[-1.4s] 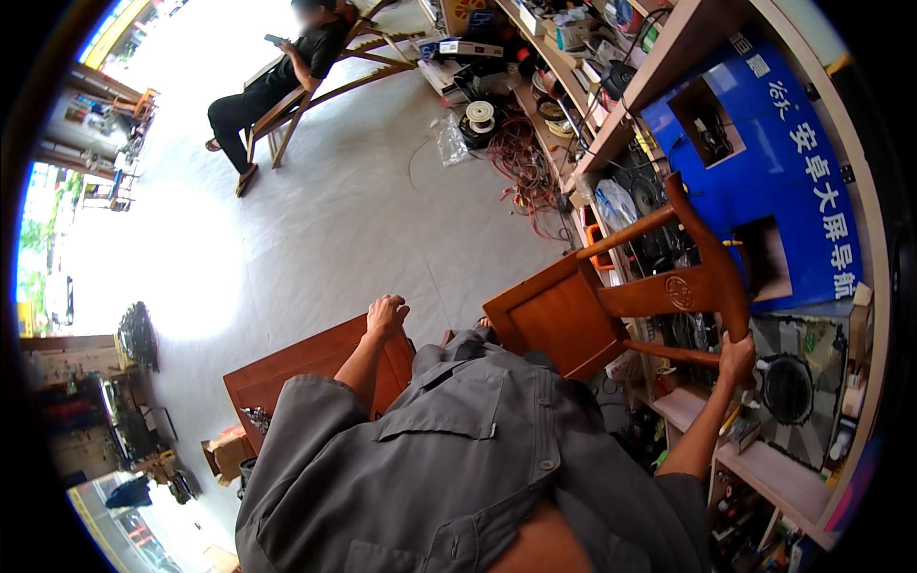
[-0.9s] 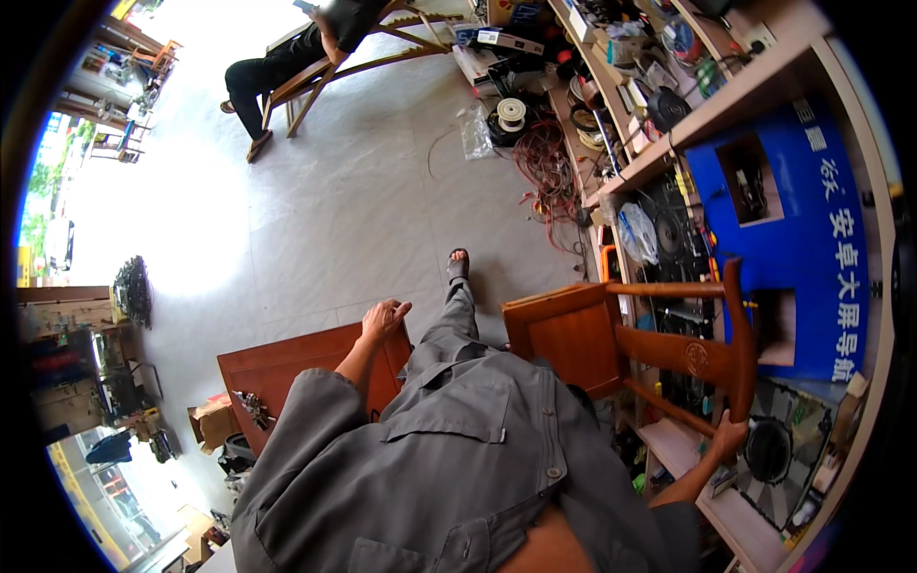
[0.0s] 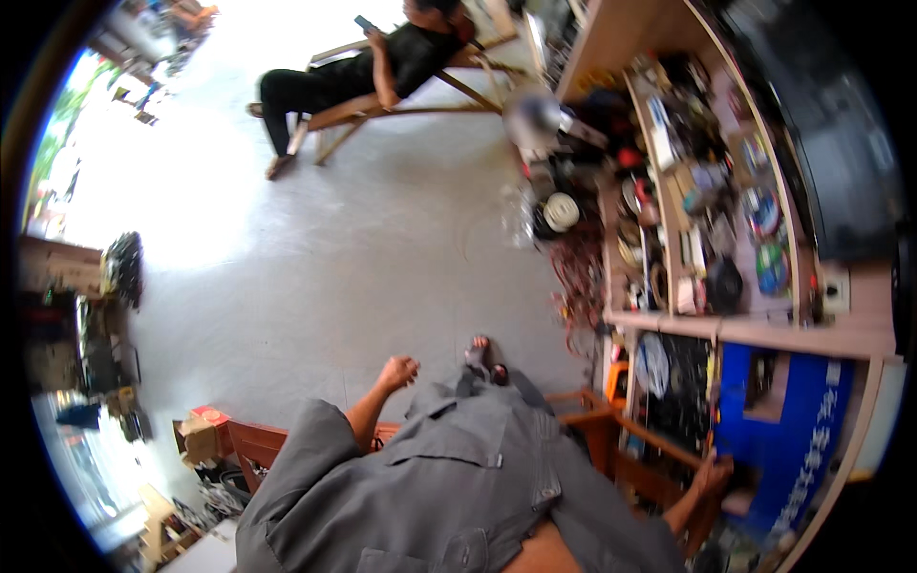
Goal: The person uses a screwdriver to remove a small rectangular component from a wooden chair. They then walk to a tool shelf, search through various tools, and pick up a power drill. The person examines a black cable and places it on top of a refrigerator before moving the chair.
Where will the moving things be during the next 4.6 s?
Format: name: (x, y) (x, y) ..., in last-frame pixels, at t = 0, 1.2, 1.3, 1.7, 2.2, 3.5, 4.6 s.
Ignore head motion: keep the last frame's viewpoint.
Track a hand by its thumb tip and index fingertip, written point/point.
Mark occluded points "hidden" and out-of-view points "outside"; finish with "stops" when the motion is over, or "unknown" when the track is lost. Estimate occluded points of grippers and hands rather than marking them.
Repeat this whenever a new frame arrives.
wooden chair with carved backrest: (628, 456) hidden hidden (383, 531) (383, 531) hidden hidden
left hand: (418, 363)/(416, 370) (383, 364)/(388, 365) (374, 368)/(380, 368) (423, 378)/(430, 375) (440, 325)/(449, 315) (272, 375)/(277, 374) (171, 264)/(175, 265)
right hand: (718, 446)/(731, 456) (469, 253)/(470, 252) (451, 251)/(453, 250) (397, 184)/(400, 184) (357, 184)/(361, 183) (307, 210)/(310, 213) (226, 201)/(230, 198)

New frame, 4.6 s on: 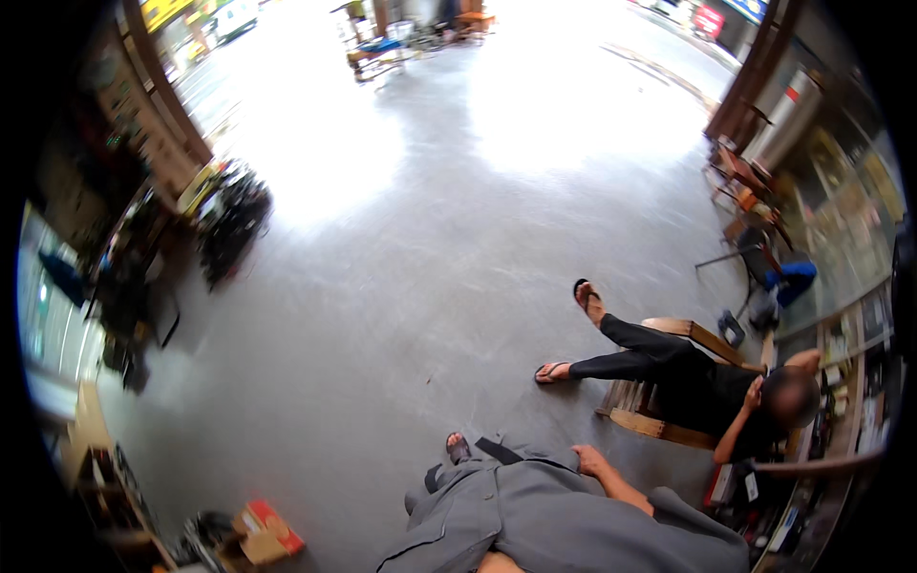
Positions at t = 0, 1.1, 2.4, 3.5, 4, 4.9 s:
left hand: (415, 474)/(412, 465) (447, 278)/(444, 280) (567, 168)/(563, 172) (646, 153)/(639, 156) (661, 154)/(656, 158) (706, 147)/(701, 150)
right hand: (567, 464)/(566, 457) (552, 309)/(552, 311) (630, 249)/(628, 255) (696, 199)/(696, 204) (715, 195)/(712, 199) (740, 191)/(738, 194)

